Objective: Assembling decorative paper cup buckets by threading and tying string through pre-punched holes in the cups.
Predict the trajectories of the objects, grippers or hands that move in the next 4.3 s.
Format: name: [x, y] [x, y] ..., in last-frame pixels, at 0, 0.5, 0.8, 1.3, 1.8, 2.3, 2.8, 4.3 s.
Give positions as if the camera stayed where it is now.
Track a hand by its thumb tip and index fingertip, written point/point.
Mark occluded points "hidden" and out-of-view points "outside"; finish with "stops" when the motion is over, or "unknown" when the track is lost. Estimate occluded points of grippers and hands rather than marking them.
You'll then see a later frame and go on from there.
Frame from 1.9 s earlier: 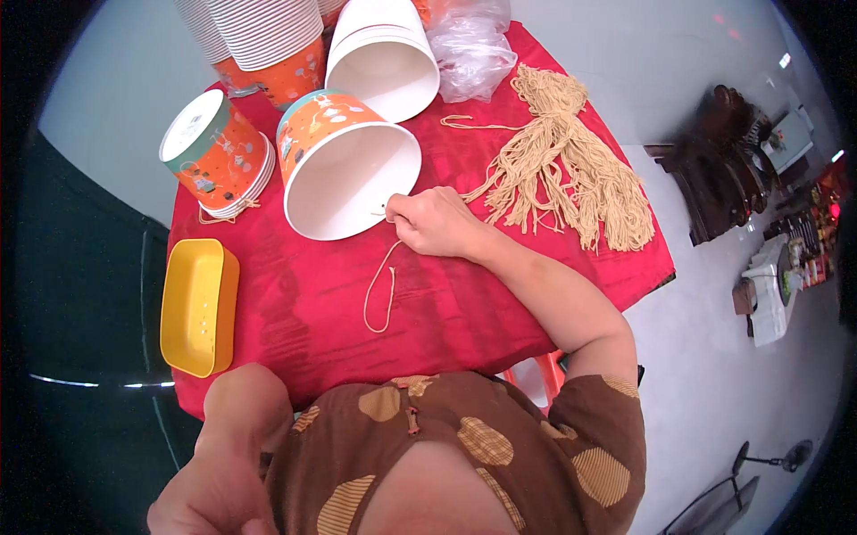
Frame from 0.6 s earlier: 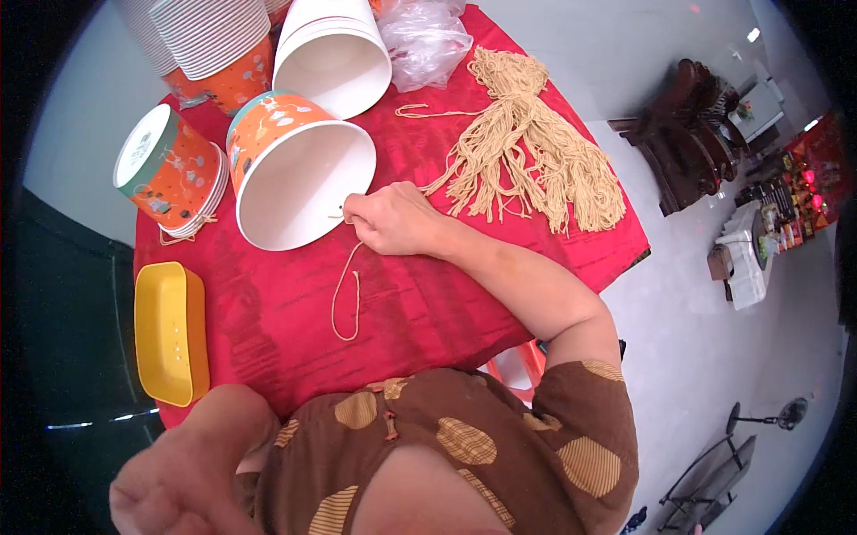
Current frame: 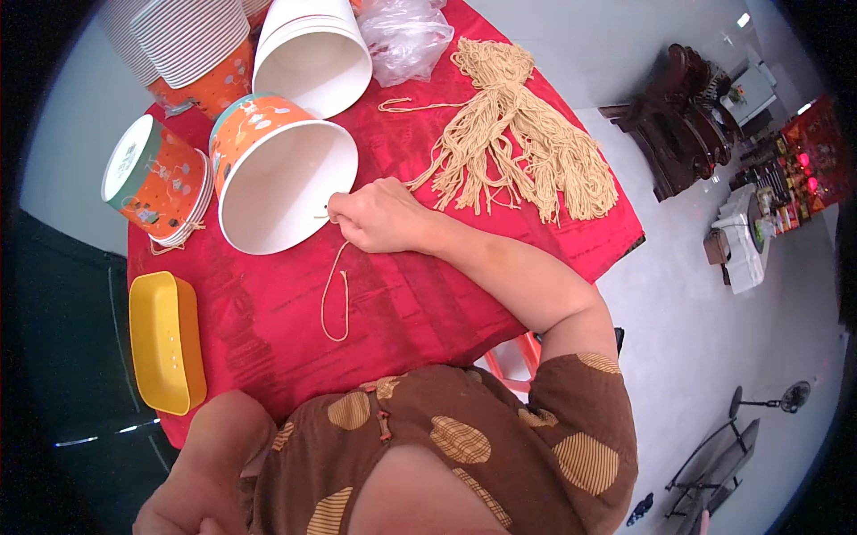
orange decorated paper bucket: [281, 174] [270, 178] [265, 176] [265, 175] [266, 174] [277, 175] [290, 166] [290, 149]
tan string handle: [333, 292] [329, 292] [321, 287] [320, 286] [322, 286] [331, 288] [343, 277] [342, 269]
right hand: [346, 220]/[346, 219] [340, 221]/[338, 214] [335, 219]/[333, 216] [333, 218]/[331, 216] [335, 218]/[331, 215] [339, 218]/[343, 211] [359, 196]/[374, 200] [355, 162]/[358, 187]

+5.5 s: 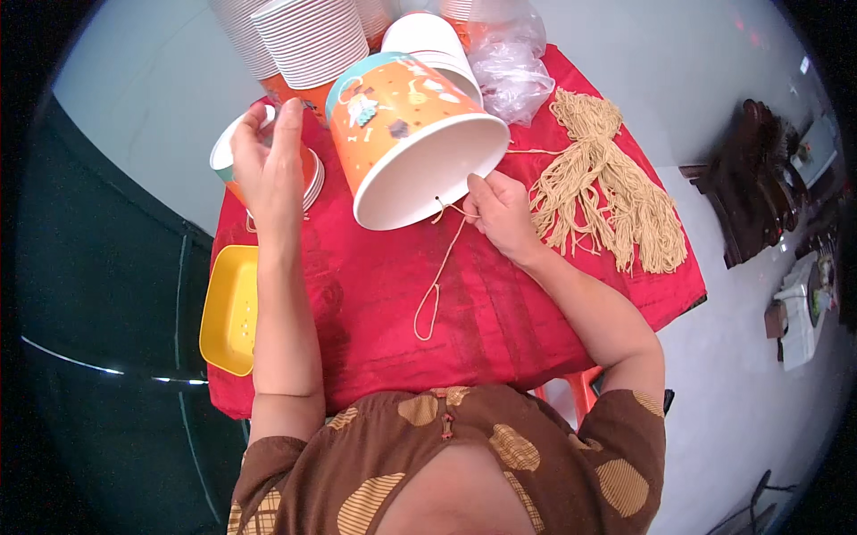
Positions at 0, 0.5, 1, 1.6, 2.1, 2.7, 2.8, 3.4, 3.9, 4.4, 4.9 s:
orange decorated paper bucket: [412, 142] [428, 128] [435, 123] [420, 128] [419, 130] [442, 118] [441, 121] [404, 148] [402, 152] [401, 187] [401, 188]
left hand: [287, 101]/[281, 114] [338, 100]/[387, 104] [345, 106]/[394, 104] [328, 114]/[389, 102] [326, 111]/[385, 104] [378, 181]/[374, 186] [367, 196]/[353, 207] [431, 246]/[424, 217] [440, 216]/[436, 216] [441, 230]/[442, 233] [439, 229]/[439, 230]
right hand: [469, 180]/[464, 200] [482, 167]/[471, 185] [465, 182]/[461, 196] [469, 182]/[466, 195] [472, 177]/[461, 193] [470, 176]/[464, 197] [471, 179]/[465, 199] [451, 198]/[449, 221] [448, 200]/[452, 225] [474, 234]/[469, 242] [477, 238]/[469, 245]

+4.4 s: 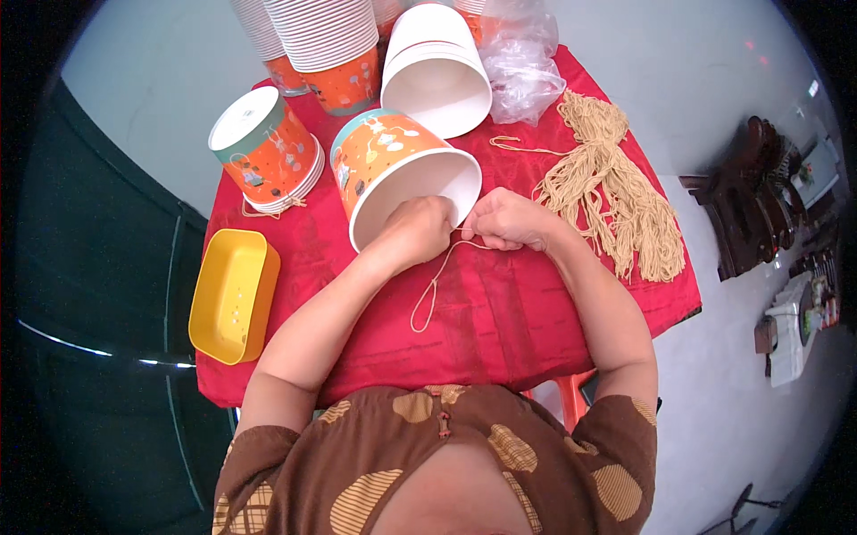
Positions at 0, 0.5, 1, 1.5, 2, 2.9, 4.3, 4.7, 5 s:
orange decorated paper bucket: [402, 178] [401, 179] [400, 179] [395, 195] [390, 201] [396, 163] [367, 187] stops
tan string handle: [434, 278] [433, 279] [434, 275] [430, 289] [435, 284] [410, 296] [397, 186] [402, 174] [403, 172]
left hand: [440, 224]/[440, 228] [437, 223]/[437, 224] [438, 222]/[434, 227] [427, 245]/[437, 165] [339, 153]/[348, 126] [322, 139]/[312, 126] [394, 171]/[386, 174] [377, 163]/[372, 168] [380, 136]/[383, 178]
right hand: [473, 231]/[468, 238] [476, 234]/[467, 241] [460, 210]/[466, 223] [457, 204]/[467, 208] [463, 196]/[458, 172] [417, 275]/[398, 280] [432, 142]/[410, 130] [420, 162]/[420, 169] [424, 160]/[424, 161]

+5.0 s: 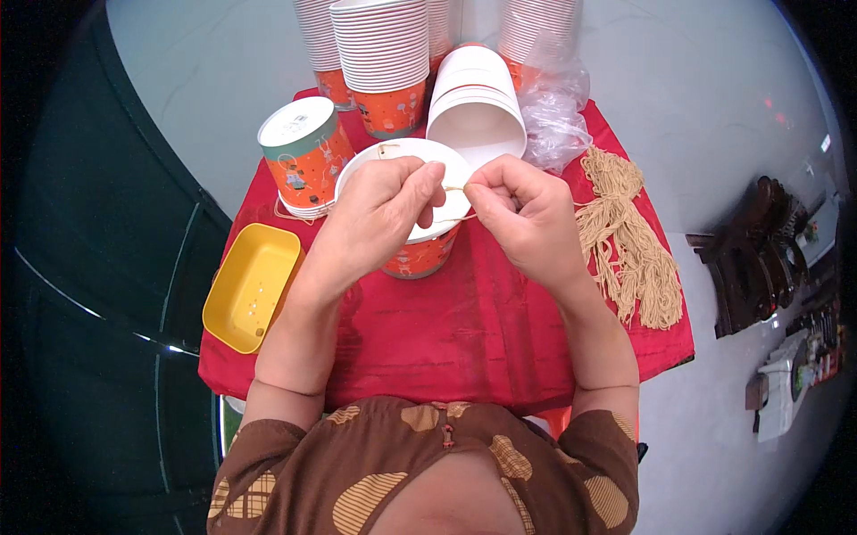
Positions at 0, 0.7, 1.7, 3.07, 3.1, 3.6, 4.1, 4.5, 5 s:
orange decorated paper bucket: [408, 209] [408, 209] [408, 209] [408, 209] [408, 209] [408, 209] [408, 209] [408, 209] [412, 180]
tan string handle: [453, 201] [452, 206] [471, 213] [454, 205] [454, 205] [455, 206] [454, 201] [442, 206] [400, 184]
left hand: [441, 166]/[433, 203] [444, 186]/[437, 206] [418, 181]/[411, 186] [417, 200]/[416, 202] [416, 202]/[417, 203] [429, 237]/[446, 228] [429, 207]/[426, 218] [436, 186]/[435, 204] [464, 217]/[449, 230]
right hand: [473, 194]/[471, 195] [468, 204]/[475, 202] [482, 255]/[489, 256] [455, 251]/[462, 253] [453, 251]/[463, 254] [447, 243]/[456, 245] [454, 246]/[459, 230] [458, 232]/[456, 211] [464, 237]/[465, 230]

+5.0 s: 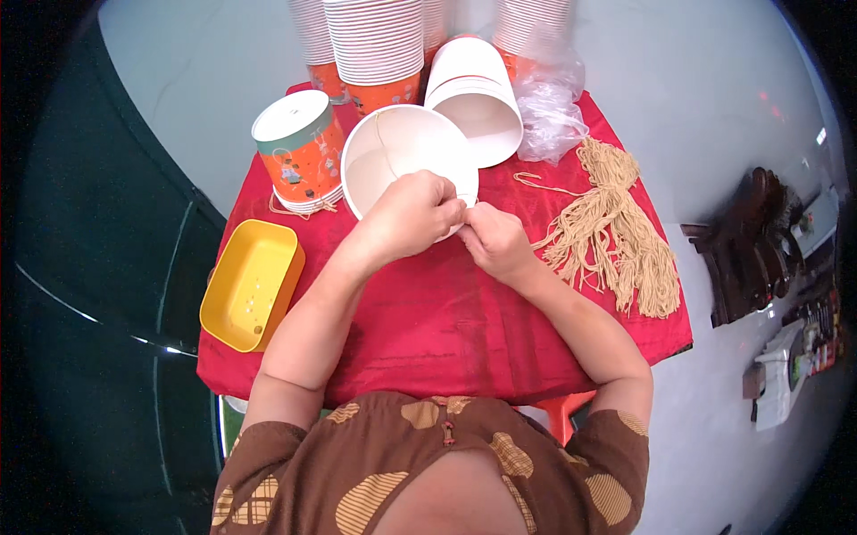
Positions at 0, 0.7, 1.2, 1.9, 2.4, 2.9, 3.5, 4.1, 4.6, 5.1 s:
orange decorated paper bucket: [408, 171] [407, 209] [403, 216] [402, 214] [405, 216] stops
tan string handle: [396, 175] [412, 236] [407, 241] [402, 314] [400, 317] [397, 314] [397, 306] [398, 310] [410, 312] [412, 312]
left hand: [461, 207]/[447, 221] [438, 261]/[439, 258] [443, 273]/[438, 260] [441, 272]/[437, 269] [442, 275]/[440, 272] [444, 267]/[436, 266] [441, 259]/[437, 262] [441, 265]/[437, 264] [439, 259]/[445, 250] [437, 263]/[434, 258]
right hand: [461, 228]/[462, 220] [455, 258]/[456, 255] [455, 282]/[448, 276] [465, 257]/[462, 247] [458, 262]/[455, 252] [456, 263]/[459, 258] [455, 268]/[456, 263] [456, 253]/[454, 248] stops

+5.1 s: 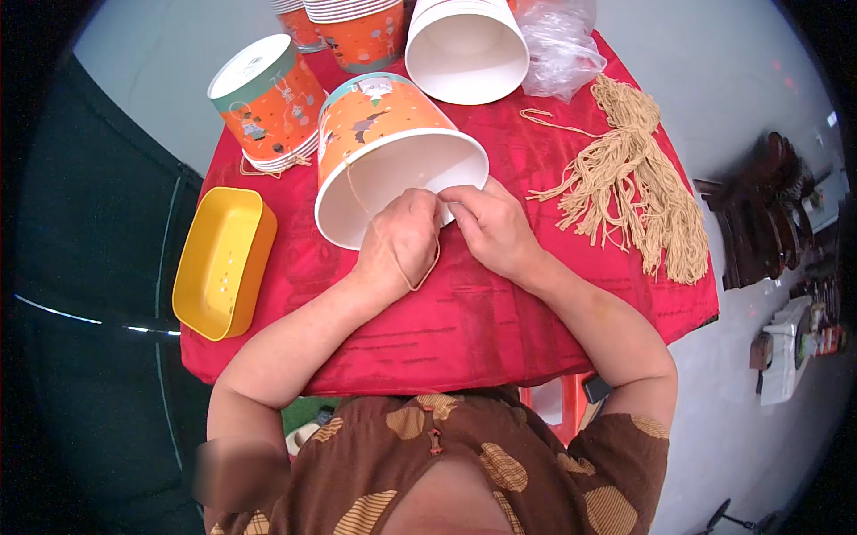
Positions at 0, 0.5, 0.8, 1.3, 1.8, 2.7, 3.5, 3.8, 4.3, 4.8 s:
tan string handle: [404, 277] [398, 279] [398, 282] [391, 282] [395, 282] [401, 266] [387, 272] [380, 273] [398, 272] [400, 255]
left hand: [433, 216]/[429, 211] [437, 219]/[425, 215] [436, 221]/[424, 216] [431, 222]/[421, 218] [430, 219]/[419, 220] [421, 207]/[412, 207] [422, 212]/[410, 219] [432, 208]/[420, 224] [442, 220]/[441, 227] [435, 211]/[431, 222]
right hand: [455, 207]/[449, 195] [456, 213]/[447, 199] [455, 217]/[454, 208] [452, 226]/[455, 218] [460, 234]/[463, 228] [464, 238]/[458, 227] [461, 235]/[459, 228] [459, 233]/[457, 226] [461, 229]/[461, 225] [464, 234]/[454, 225]

